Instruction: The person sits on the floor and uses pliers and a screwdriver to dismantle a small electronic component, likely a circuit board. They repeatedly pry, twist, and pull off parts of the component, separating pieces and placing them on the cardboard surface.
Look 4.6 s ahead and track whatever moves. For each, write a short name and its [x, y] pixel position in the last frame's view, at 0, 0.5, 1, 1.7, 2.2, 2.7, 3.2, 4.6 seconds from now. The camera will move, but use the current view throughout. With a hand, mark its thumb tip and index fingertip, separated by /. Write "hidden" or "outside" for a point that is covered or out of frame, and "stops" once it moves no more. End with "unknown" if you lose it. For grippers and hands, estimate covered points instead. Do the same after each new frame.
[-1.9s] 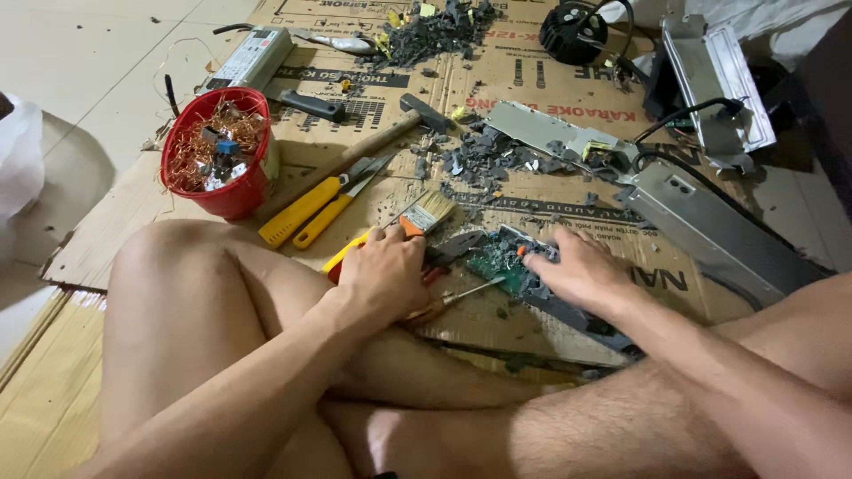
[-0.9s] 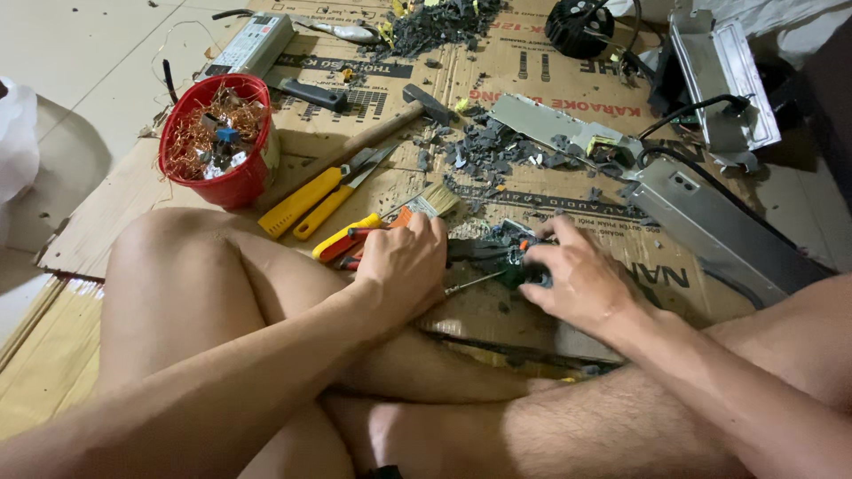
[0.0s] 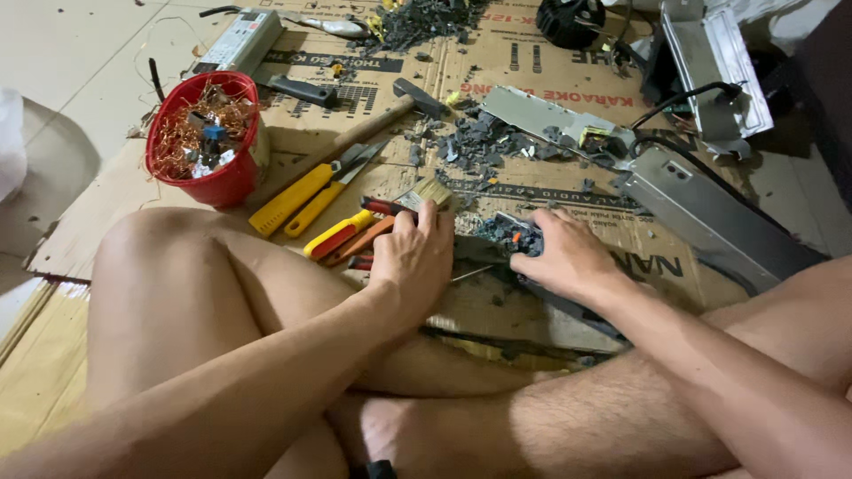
red and black pliers: [426, 243] [432, 236] [440, 237] [448, 232] [443, 242] [428, 264] [426, 287] [470, 287]
left hand: [437, 245]/[435, 237] [437, 237]/[444, 222] [449, 240]/[440, 212] [457, 227]/[442, 225] [466, 264]/[447, 242] [454, 276]/[436, 260] [476, 305]/[458, 302] [514, 289]/[504, 304]
right hand: [510, 259]/[529, 227] [518, 252]/[529, 233] [534, 302]/[555, 251] [544, 294]/[555, 253] [538, 293]/[552, 243] [535, 296]/[554, 246] [570, 269]/[551, 240] [532, 246]/[519, 228]

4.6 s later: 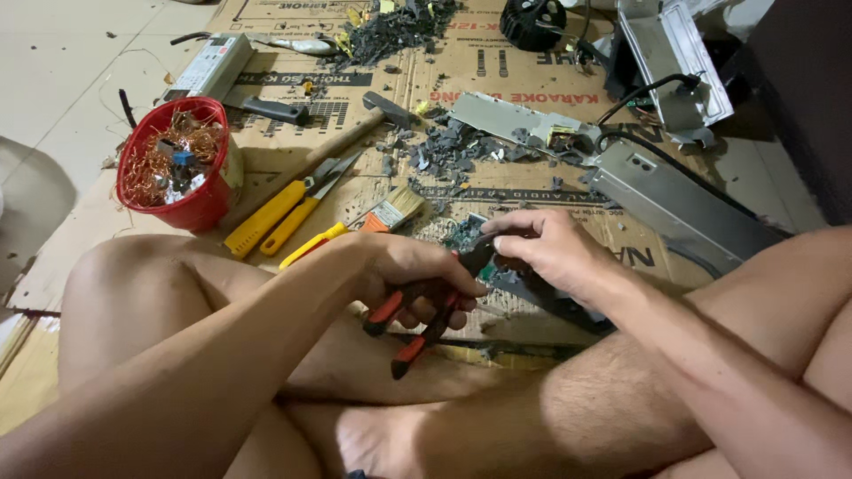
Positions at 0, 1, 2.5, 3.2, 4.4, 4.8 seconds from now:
red and black pliers: [433, 295] [440, 294] [369, 250] stops
green circuit board with gray potting: [524, 279] [524, 279] [524, 279] [524, 279] [513, 249] [518, 247]
left hand: [481, 294]/[471, 309] [488, 268]/[488, 310] [481, 252]/[478, 249] [201, 124]/[219, 140] [464, 258]/[454, 266] [489, 264]/[488, 283]
right hand: [497, 250]/[485, 233] [519, 230]/[507, 207] [478, 242]/[480, 246] [544, 212]/[544, 220] [535, 236]/[537, 260] [533, 225]/[533, 251]

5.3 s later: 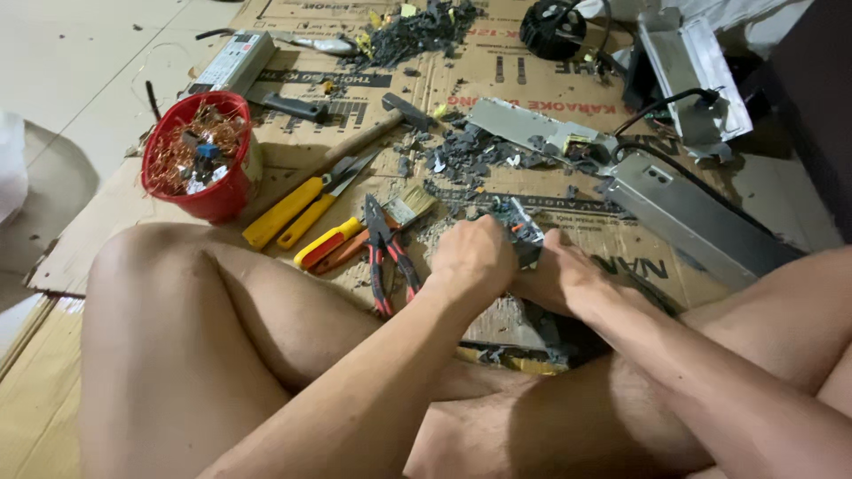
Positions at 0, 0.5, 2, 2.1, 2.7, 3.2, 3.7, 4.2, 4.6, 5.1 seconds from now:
left hand: [497, 248]/[494, 263] [498, 247]/[485, 264] [507, 260]/[504, 262] [509, 253]/[505, 256] [502, 240]/[501, 247] [501, 243]/[499, 245] [460, 218]/[467, 233] [482, 243]/[477, 250] [471, 237]/[471, 246] [487, 233]/[477, 243]
right hand: [486, 278]/[541, 261] [476, 277]/[537, 256] [506, 277]/[536, 261] [506, 279]/[537, 261] [481, 280]/[527, 263] [475, 271]/[516, 261] [516, 241]/[544, 251] [464, 280]/[513, 260] [534, 238]/[534, 257] [477, 288]/[525, 264]

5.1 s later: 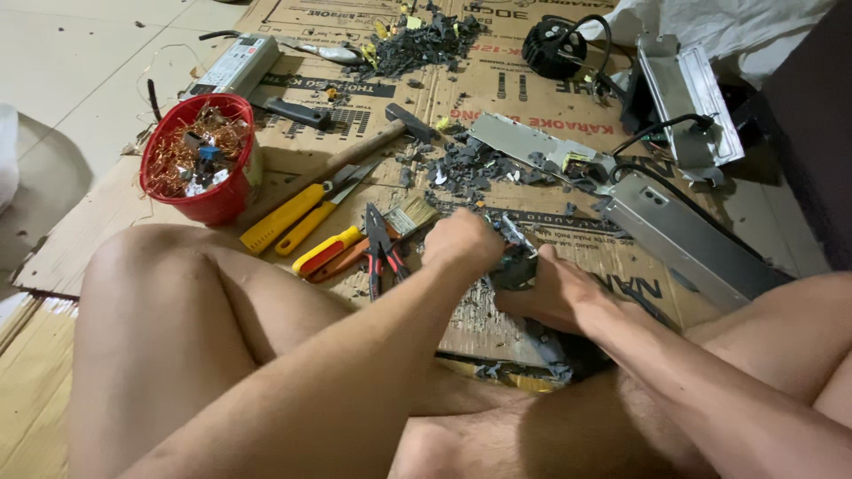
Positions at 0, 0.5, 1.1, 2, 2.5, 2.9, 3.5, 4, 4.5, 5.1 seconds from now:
green circuit board with gray potting: [515, 263] [514, 265] [520, 269] [517, 268] [509, 265] [522, 284] [510, 275] [510, 297] [510, 295] [527, 284]
left hand: [489, 248]/[478, 257] [484, 252]/[477, 262] [493, 230]/[485, 242] [489, 238]/[472, 246] [522, 251]/[510, 254] [508, 249]/[498, 256] [456, 233]/[452, 245] [463, 262]/[470, 255] [448, 260]/[452, 263] [461, 263]/[447, 250]
right hand: [478, 303]/[526, 281] [503, 300]/[546, 282] [463, 295]/[516, 261] [479, 302]/[520, 273] [501, 294]/[530, 264] [488, 291]/[523, 255] [547, 291]/[536, 264] [536, 326]/[522, 265] [525, 327]/[521, 269] [525, 323]/[545, 265]

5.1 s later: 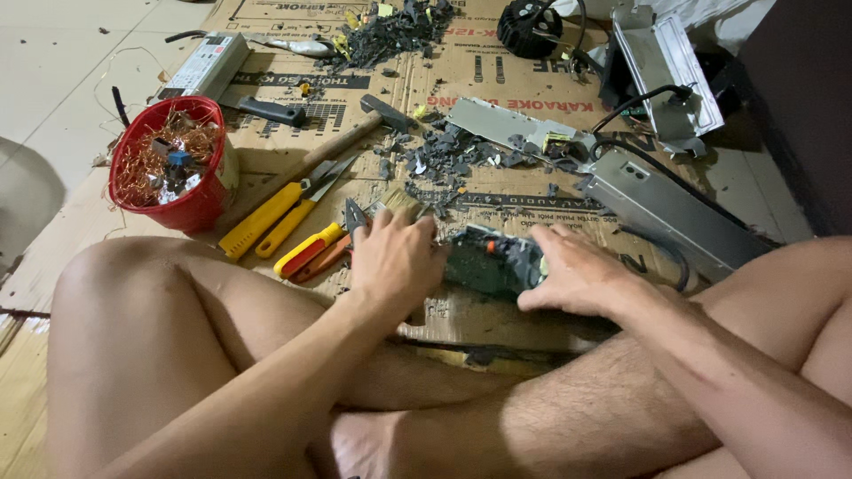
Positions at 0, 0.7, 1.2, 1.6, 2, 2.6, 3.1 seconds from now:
red and black pliers: [361, 245] [368, 258] [372, 243] [404, 233] [411, 234] [419, 243] [430, 243]
green circuit board with gray potting: [513, 267] [526, 266] [517, 265] [510, 258] [511, 269] [529, 278] [525, 279]
left hand: [443, 252]/[429, 239] [384, 250]/[355, 245] [383, 269]/[357, 253] [393, 263]/[388, 242] [405, 258]/[394, 224] [408, 261]/[406, 242] [435, 268]/[415, 251]
right hand: [513, 307]/[530, 248] [528, 302]/[546, 243] [505, 282]/[498, 223] [497, 265]/[484, 239] [501, 269]/[477, 244] [533, 318]/[538, 257] [571, 300]/[541, 253]

